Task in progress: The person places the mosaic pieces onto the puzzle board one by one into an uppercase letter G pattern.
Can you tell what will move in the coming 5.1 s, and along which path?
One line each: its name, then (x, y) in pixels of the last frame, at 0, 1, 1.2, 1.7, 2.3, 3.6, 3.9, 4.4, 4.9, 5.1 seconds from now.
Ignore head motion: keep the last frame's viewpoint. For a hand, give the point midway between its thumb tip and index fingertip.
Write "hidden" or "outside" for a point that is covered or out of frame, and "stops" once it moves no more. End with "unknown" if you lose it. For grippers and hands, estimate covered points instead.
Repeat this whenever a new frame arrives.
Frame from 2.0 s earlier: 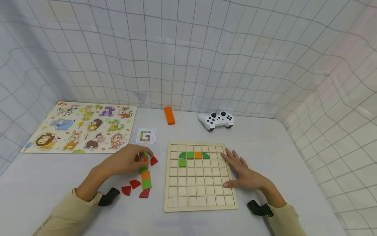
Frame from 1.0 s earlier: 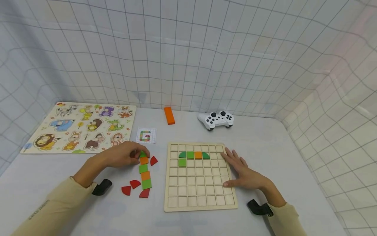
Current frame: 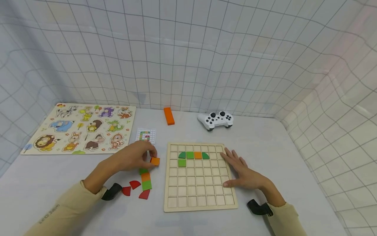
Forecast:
orange square tile: (155, 161) (180, 168) (180, 168) (180, 171) stops
left hand: (149, 163) (173, 169) (173, 170) (174, 173) (175, 173) (176, 173) (171, 167) (140, 155) (133, 154) (134, 154)

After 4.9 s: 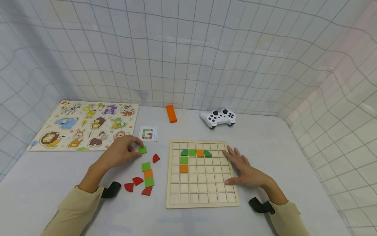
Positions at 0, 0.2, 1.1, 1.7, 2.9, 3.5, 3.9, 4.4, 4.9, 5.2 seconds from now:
green square tile: (143, 150) (142, 150) (150, 152) (176, 174) (185, 180) stops
left hand: (136, 152) (136, 151) (145, 154) (171, 175) (179, 182) (178, 181) (177, 181) (177, 178) (160, 161) (151, 158)

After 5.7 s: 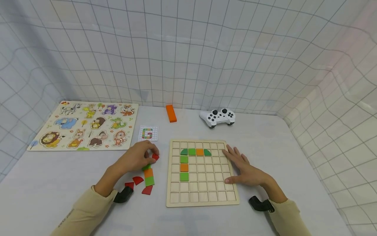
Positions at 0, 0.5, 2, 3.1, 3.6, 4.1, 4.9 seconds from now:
red quarter-circle tile: (156, 157) (155, 153) (183, 183) (186, 188) stops
left hand: (151, 158) (153, 155) (179, 181) (182, 186) stops

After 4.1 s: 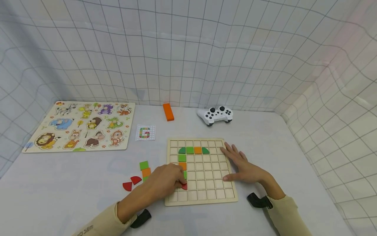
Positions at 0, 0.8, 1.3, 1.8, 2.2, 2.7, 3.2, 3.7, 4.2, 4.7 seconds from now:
green square tile: (144, 165) (144, 165) (144, 165) (144, 165) (144, 165) (143, 164) (145, 162) (161, 168) (185, 175) (192, 182)
left hand: (179, 185) (177, 184) (155, 168) (140, 163) (139, 165) (138, 164) (141, 159) (158, 165) (181, 173) (188, 179)

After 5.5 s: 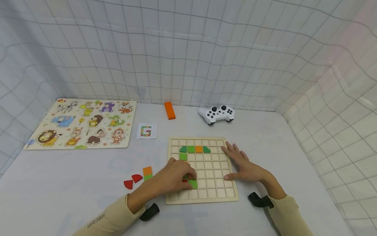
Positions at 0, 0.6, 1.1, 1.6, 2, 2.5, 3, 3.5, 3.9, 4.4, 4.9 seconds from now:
orange square tile: (147, 171) (147, 171) (147, 171) (147, 171) (148, 170) (148, 170) (148, 170) (158, 167) (171, 166) (184, 169) (200, 177)
left hand: (188, 185) (189, 183) (174, 172) (148, 168) (143, 171) (143, 172) (143, 167) (155, 164) (167, 164) (180, 167) (195, 174)

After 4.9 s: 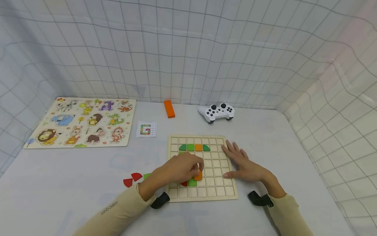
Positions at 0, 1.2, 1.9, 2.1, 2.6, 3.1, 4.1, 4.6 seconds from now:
red quarter-circle tile: (137, 176) (137, 176) (137, 176) (137, 176) (137, 176) (136, 175) (136, 173) (141, 167)
left hand: (194, 172) (195, 182) (196, 182) (196, 182) (180, 176) (154, 172) (132, 177) (138, 170)

